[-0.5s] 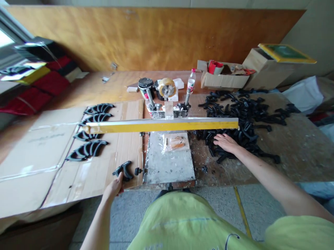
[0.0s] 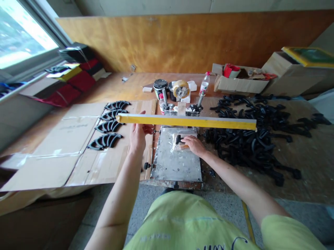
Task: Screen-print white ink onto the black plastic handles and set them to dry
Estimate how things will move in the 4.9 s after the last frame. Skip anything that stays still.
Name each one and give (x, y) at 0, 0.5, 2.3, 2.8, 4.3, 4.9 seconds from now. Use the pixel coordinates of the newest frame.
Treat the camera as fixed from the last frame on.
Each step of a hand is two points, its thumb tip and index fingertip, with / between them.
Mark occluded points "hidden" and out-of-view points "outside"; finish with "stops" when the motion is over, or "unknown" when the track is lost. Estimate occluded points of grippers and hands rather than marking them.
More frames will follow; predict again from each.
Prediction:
screen-printing frame with green mesh: (184, 121) (182, 152) (184, 150) (180, 154) (184, 124) (184, 124)
small wooden squeegee: (182, 109) (182, 109) (182, 109) (175, 126) (178, 111) (178, 111)
curved black plastic handle: (182, 140) hidden hidden hidden (181, 139) (128, 165)
left hand: (143, 119)/(148, 118) (147, 140)/(154, 139) (147, 138)/(154, 138) (159, 152)/(157, 146) (169, 143)/(173, 146) (131, 169)/(132, 178)
right hand: (185, 143)/(180, 141) (205, 132)/(202, 132) (207, 127)/(205, 123) (181, 131)/(181, 131) (184, 146)/(183, 144) (226, 154)/(223, 152)

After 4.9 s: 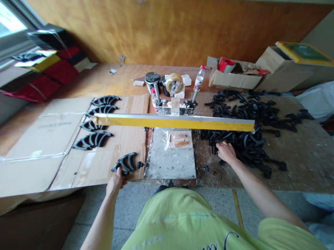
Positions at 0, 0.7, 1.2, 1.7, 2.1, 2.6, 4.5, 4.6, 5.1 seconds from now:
screen-printing frame with green mesh: (175, 122) (180, 118) (174, 153) (174, 152) (174, 152) (180, 126) (175, 147) (174, 153) (175, 150)
small wooden squeegee: (175, 106) (175, 106) (175, 106) (164, 143) (165, 139) (168, 111) (168, 111) (168, 111) (169, 139)
curved black plastic handle: (118, 166) (109, 169) stops
curved black plastic handle: hidden (175, 139) hidden hidden hidden (108, 172) stops
left hand: (123, 170)/(124, 178) (127, 116)/(138, 114) (147, 153)/(148, 146) (151, 155)/(151, 150) (150, 154)/(149, 149) (125, 122)/(139, 119) (132, 135)/(145, 136) (144, 147)/(149, 144) (151, 153)/(151, 147)
right hand: (220, 150)/(217, 149) (176, 144)/(173, 141) (192, 119)/(191, 109) (179, 142)/(177, 144) (174, 138)/(172, 138) (196, 121)/(195, 120) (198, 124)/(195, 122) (193, 118)/(193, 111) (179, 140)/(176, 141)

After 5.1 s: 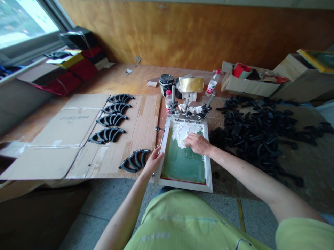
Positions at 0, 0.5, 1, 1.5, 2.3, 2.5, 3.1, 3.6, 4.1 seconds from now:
screen-printing frame with green mesh: (185, 153) (185, 153) (197, 131) (193, 111) stops
small wooden squeegee: (185, 142) (186, 143) (190, 109) stops
curved black plastic handle: (144, 156) (144, 156) hidden hidden (134, 156) (135, 155) (124, 154) (109, 152) (112, 153)
curved black plastic handle: (138, 158) (138, 158) hidden hidden (130, 159) (129, 157) (118, 155) (103, 151) (106, 154)
curved black plastic handle: (131, 162) (131, 162) hidden hidden (121, 164) (119, 162) (108, 158) (95, 152) (99, 156)
curved black plastic handle: (126, 167) (126, 167) hidden hidden (118, 167) (117, 165) (103, 161) (88, 154) (93, 159)
curved black plastic handle: hidden hidden (190, 143) (166, 153) (107, 172) (105, 169) (92, 165) (78, 158) (86, 163)
left hand: (164, 153)/(162, 147) (163, 153)/(162, 147) (149, 118)/(160, 119) (166, 154)/(172, 156) (120, 168)/(124, 175) (121, 169)/(118, 169) (129, 163)/(122, 158) (113, 157)/(101, 154) (154, 154)/(149, 148)
right hand: (191, 143)/(188, 144) (189, 144)/(187, 144) (215, 120)/(214, 119) (176, 155)/(174, 153) (139, 163)/(141, 160) (141, 163)/(140, 158) (130, 166)/(129, 160) (133, 162)/(128, 159) (231, 154)/(227, 151)

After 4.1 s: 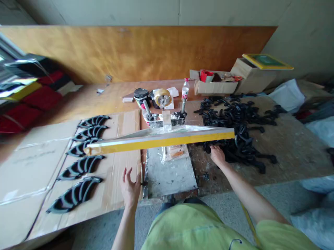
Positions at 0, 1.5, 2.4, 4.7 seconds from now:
screen-printing frame with green mesh: (167, 138) (172, 158) (172, 165) (173, 133)
small wooden squeegee: (166, 119) (166, 119) (166, 149) (164, 121)
curved black plastic handle: (209, 147) hidden hidden (129, 175)
left hand: (140, 173)/(133, 169) (131, 151)/(140, 151) (147, 166)/(147, 161) unknown

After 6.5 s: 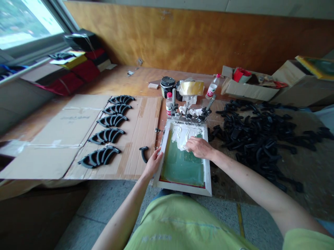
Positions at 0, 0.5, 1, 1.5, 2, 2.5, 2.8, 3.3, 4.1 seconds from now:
screen-printing frame with green mesh: (184, 157) (185, 159) (199, 128) (198, 127) (198, 127) (188, 152) (185, 157) (185, 156) (199, 130)
small wooden squeegee: (187, 145) (187, 129) (191, 113) (191, 113) (191, 113) (191, 113) (187, 124) (185, 140) (191, 113)
curved black plastic handle: hidden hidden (188, 145) (140, 154) (139, 158) stops
curved black plastic handle: hidden hidden hidden hidden (199, 141) hidden hidden hidden (133, 161)
left hand: (163, 153)/(162, 149) (162, 152)/(161, 146) (156, 121)/(162, 120) (144, 153)/(150, 163) (147, 142)/(147, 145) (153, 138)/(161, 138) (163, 155)/(161, 148) (162, 155)/(161, 150) (151, 120)/(161, 119)
right hand: (190, 146)/(188, 149) (186, 133)/(184, 128) (200, 139)/(200, 138) (207, 150)/(210, 146) (202, 144)/(199, 139) unknown

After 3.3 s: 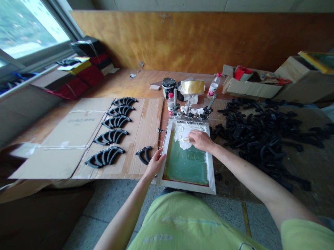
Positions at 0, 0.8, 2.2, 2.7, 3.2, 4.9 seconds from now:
screen-printing frame with green mesh: (187, 156) (200, 128) (197, 128) (187, 157) (187, 156) (193, 132)
small wooden squeegee: (187, 138) (192, 112) (192, 112) (189, 122) (189, 142) (192, 113)
curved black plastic handle: hidden hidden (189, 143) hidden hidden (132, 168)
left hand: (165, 154)/(164, 149) (154, 119)/(163, 118) (155, 119)/(164, 119) (165, 153)/(163, 147) (165, 153)/(165, 148) (135, 168)/(139, 174)
right hand: (192, 142)/(190, 145) (209, 131)/(209, 129) (191, 147)/(189, 144) (193, 126)/(192, 120) (192, 143)/(191, 145) unknown

